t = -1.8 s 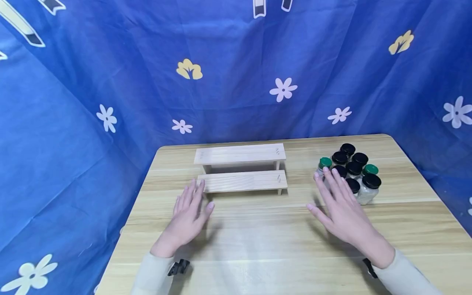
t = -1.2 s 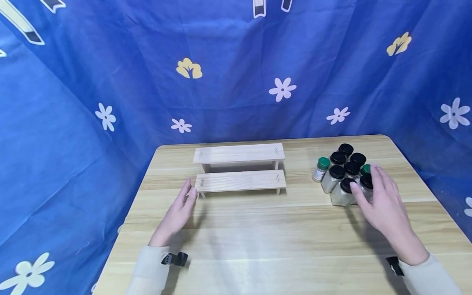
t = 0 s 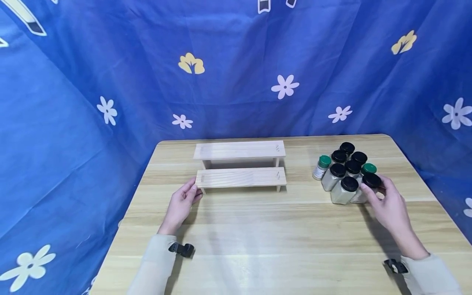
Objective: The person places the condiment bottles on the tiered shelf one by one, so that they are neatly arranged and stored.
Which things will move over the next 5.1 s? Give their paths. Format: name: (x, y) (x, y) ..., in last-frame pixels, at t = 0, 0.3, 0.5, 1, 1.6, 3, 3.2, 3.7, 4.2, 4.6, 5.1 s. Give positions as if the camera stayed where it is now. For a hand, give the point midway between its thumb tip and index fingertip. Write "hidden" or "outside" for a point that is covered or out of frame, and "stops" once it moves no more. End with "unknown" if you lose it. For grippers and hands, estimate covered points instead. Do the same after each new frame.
large black-lidded jar of whitish seasoning: (367, 188) (373, 187) (379, 179) (368, 157) (289, 141) (205, 137) stops
right hand: (358, 181) (366, 179) (374, 172) (364, 147) (277, 131) (186, 129) (194, 129) (247, 128) (317, 134) (356, 149) (357, 169)

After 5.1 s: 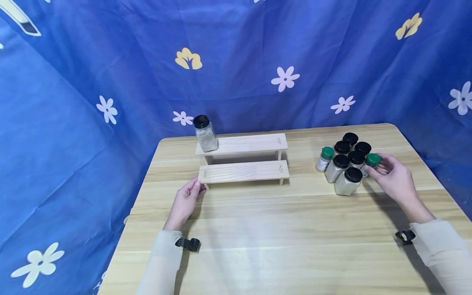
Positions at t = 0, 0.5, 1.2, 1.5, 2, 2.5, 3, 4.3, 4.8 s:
small green-capped spice bottle: (370, 164) (374, 161) (378, 129) (338, 126) (281, 124) (243, 131) (225, 136) stops
right hand: (361, 161) (363, 161) (365, 126) (325, 124) (267, 120) (227, 128) (209, 133) (266, 137) (316, 147)

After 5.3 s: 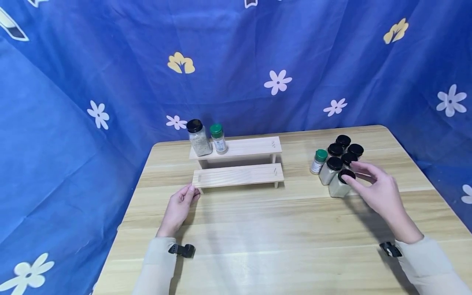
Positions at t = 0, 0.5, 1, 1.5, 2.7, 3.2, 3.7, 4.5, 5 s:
black-lidded jar of beige powder: (341, 184) (341, 184) (336, 186) (312, 171) (236, 138) stops
right hand: (336, 171) (329, 182) (325, 185) (299, 170) (219, 137) (218, 136) (253, 131) (333, 136) (346, 147)

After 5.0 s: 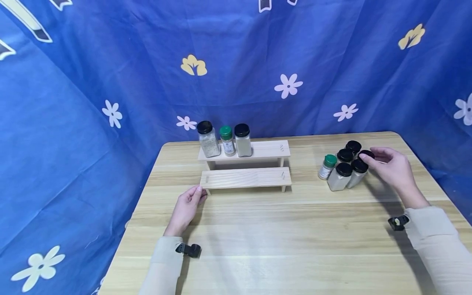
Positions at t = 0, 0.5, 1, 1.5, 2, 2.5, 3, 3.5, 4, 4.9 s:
black-lidded jar of brown spice: (365, 158) (366, 157) (366, 158) (371, 146) (342, 136) (293, 132) (266, 137) (261, 138) stops
right hand: (356, 152) (355, 154) (358, 152) (365, 133) (335, 120) (282, 118) (251, 125) (246, 125) (270, 120) (348, 147)

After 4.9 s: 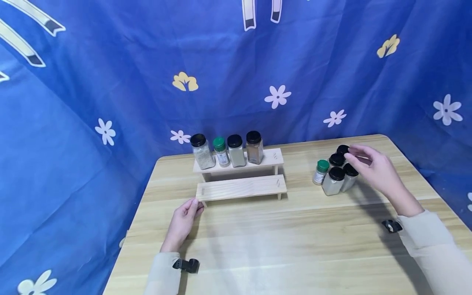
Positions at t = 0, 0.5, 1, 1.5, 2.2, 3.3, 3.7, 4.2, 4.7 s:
black-lidded jar of gray powder: (349, 177) (349, 176) (349, 176) (357, 168) (344, 142) (275, 146) stops
right hand: (337, 151) (340, 170) (338, 178) (348, 167) (334, 140) (264, 143) (260, 145) (273, 144) (312, 157)

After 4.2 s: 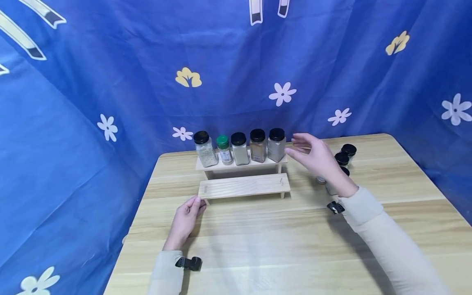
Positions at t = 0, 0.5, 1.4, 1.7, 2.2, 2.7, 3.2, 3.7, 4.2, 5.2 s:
black-lidded jar of off-white powder: (336, 183) (336, 183) (337, 181) (336, 181) (333, 183) (307, 175) (257, 175) (224, 179) (211, 180) (210, 180)
right hand: (278, 143) (317, 156) (324, 178) (323, 180) (319, 180) (291, 176) (242, 173) (207, 177) (193, 179) (211, 178)

